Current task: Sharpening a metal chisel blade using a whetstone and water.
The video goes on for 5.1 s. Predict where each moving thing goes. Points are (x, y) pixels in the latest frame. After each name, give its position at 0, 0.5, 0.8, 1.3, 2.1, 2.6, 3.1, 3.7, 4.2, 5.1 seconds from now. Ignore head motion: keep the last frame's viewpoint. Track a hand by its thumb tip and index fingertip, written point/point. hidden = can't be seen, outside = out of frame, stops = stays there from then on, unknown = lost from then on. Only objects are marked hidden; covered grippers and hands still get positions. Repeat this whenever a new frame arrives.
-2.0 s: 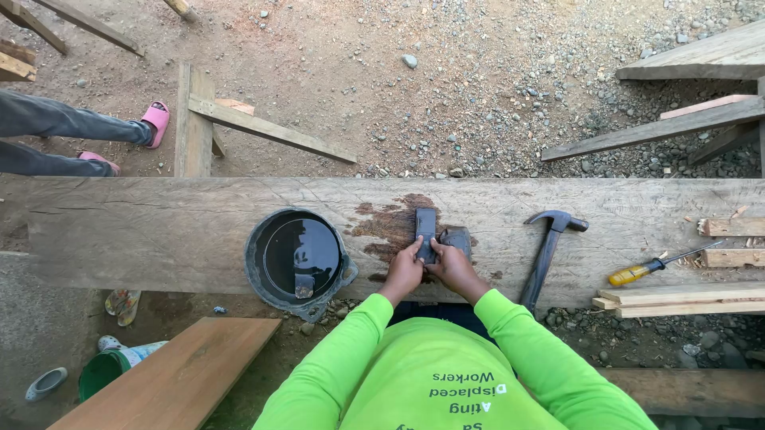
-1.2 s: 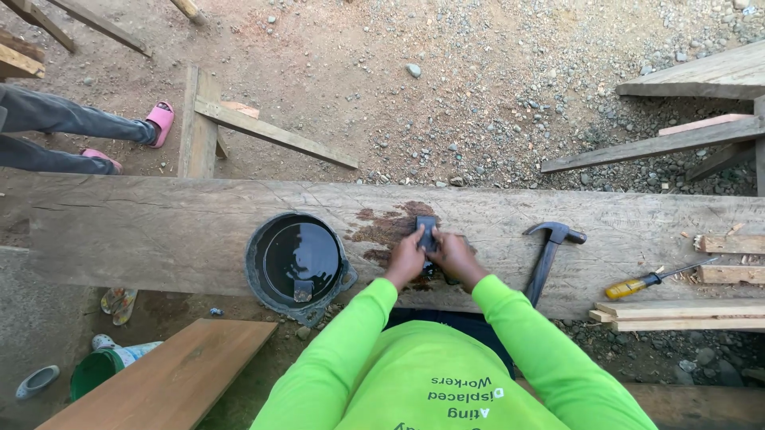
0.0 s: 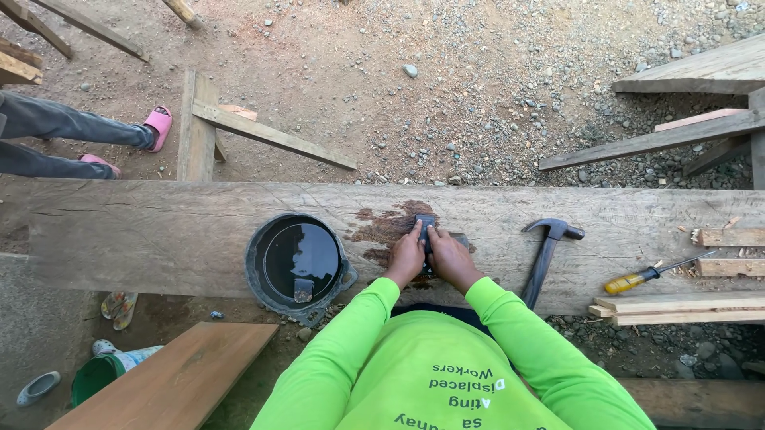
dark metal chisel blade: (427, 247) (427, 249) (427, 248) (426, 247) (428, 251) (427, 276) (429, 262) (430, 257) (432, 244) (431, 268)
left hand: (423, 240)/(420, 219) (422, 252)/(421, 228) (416, 248)/(422, 230) (417, 248)/(421, 231) (414, 254)/(423, 236) (420, 284)/(421, 264) (417, 264)/(422, 249) (418, 258)/(423, 244) (418, 246)/(424, 232) (420, 268)/(425, 255)
right hand: (432, 254)/(430, 226) (432, 249)/(429, 230) (432, 248)/(428, 229) (432, 249)/(429, 228) (436, 252)/(431, 231) (434, 287)/(427, 260) (439, 266)/(430, 245) (438, 265)/(432, 240) (439, 247)/(432, 226) (439, 275)/(432, 250)

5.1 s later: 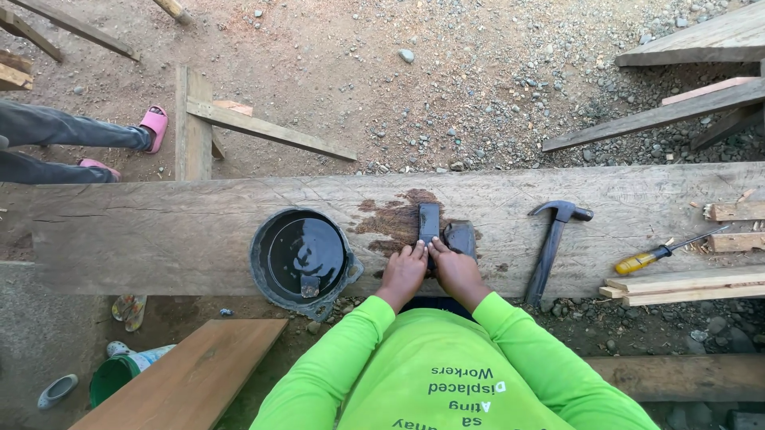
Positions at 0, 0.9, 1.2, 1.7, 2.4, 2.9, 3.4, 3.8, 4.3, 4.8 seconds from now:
dark metal chisel blade: (430, 263) (430, 236) (429, 264) (430, 260) (430, 264) (429, 259) (427, 254) (429, 237) (428, 243) (428, 253)
left hand: (419, 263)/(423, 250) (419, 236)/(424, 222) (419, 264)/(423, 251) (418, 261)/(423, 246) (417, 266)/(423, 250) (418, 260)/(422, 246) (414, 256)/(421, 239) (418, 239)/(422, 224) (414, 245)/(420, 230) (411, 255)/(421, 240)
right hand: (439, 269)/(431, 245) (438, 238)/(430, 218) (439, 268)/(430, 246) (434, 269)/(431, 244) (440, 269)/(430, 248) (440, 266)/(430, 242) (439, 254)/(428, 235) (436, 238)/(429, 219) (439, 244)/(428, 225) (442, 252)/(429, 235)

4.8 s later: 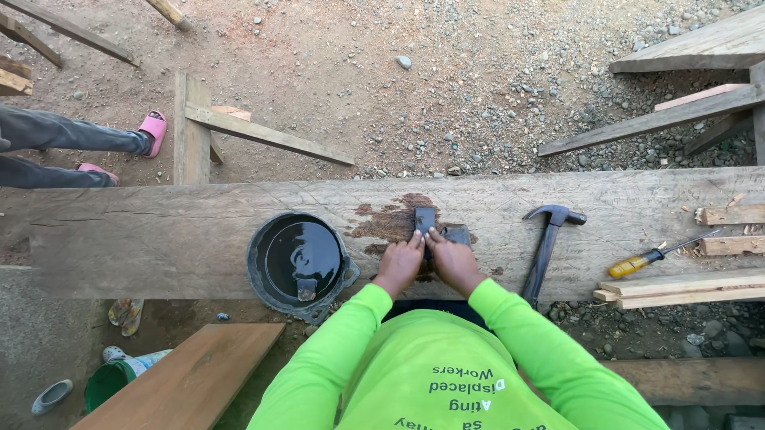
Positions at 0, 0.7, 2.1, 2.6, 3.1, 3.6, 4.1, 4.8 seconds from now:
dark metal chisel blade: (427, 253) (427, 235) (430, 246) (430, 238) (428, 247) (425, 254) (425, 267) (427, 255)
left hand: (410, 256)/(420, 240) (419, 236)/(420, 223) (416, 244)/(422, 232) (418, 235)/(422, 225) (413, 248)/(420, 234) (411, 254)/(417, 241) (415, 265)/(417, 256) (414, 256)/(418, 245)
right hand: (440, 252)/(428, 235) (433, 243)/(427, 219) (438, 250)/(430, 228) (437, 246)/(430, 221) (437, 255)/(427, 229) (437, 259)/(425, 236) (434, 276)/(424, 250) (441, 258)/(428, 237)

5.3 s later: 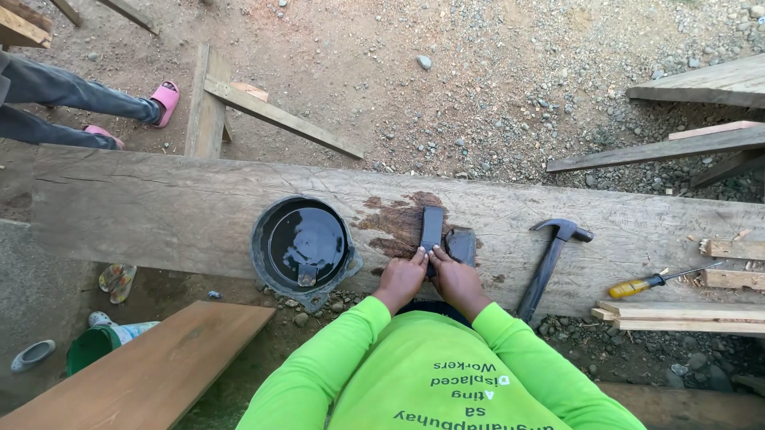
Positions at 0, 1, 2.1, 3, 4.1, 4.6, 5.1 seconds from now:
dark metal chisel blade: (429, 269) (432, 252) (435, 242) (433, 260) (431, 268) (431, 265) (433, 253)
left hand: (419, 268)/(424, 255) (419, 247)/(426, 237) (423, 238)/(428, 227) (421, 261)/(426, 249) (418, 268)/(425, 254) (417, 265)/(424, 252) (415, 250)/(425, 237)
right hand: (437, 277)/(431, 253) (442, 258)/(435, 232) (441, 248)/(435, 223) (439, 271)/(434, 246) (441, 277)/(433, 252) (443, 272)/(434, 247) (447, 253)/(435, 233)

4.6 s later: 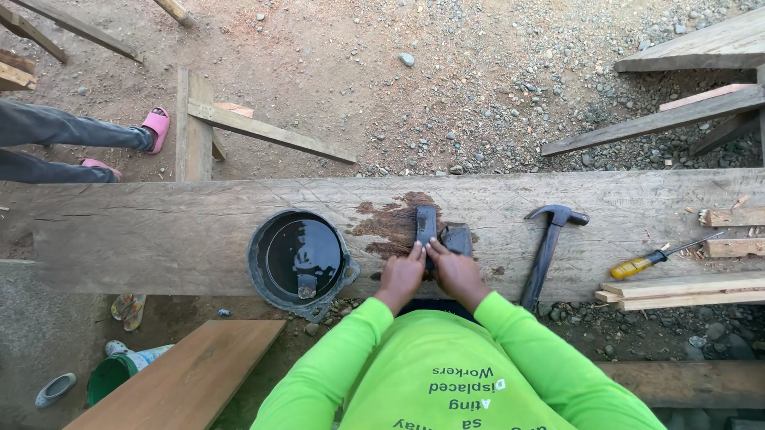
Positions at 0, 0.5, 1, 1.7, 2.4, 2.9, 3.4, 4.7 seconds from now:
dark metal chisel blade: (428, 263) (429, 251) (429, 239) (429, 255) (430, 268) (430, 251) (429, 250) (429, 242)
left hand: (414, 264)/(420, 251) (411, 249)/(420, 235) (418, 237)/(422, 229) (416, 252)/(421, 242) (418, 268)/(422, 255) (416, 250)/(423, 236) (415, 248)/(422, 234) (414, 240)/(420, 228)
right hand: (440, 269)/(429, 244) (443, 249)/(429, 230) (438, 242)/(429, 223) (440, 258)/(430, 236) (443, 275)/(432, 252) (442, 255)/(432, 233) (440, 254)/(431, 231) (436, 249)/(428, 224)

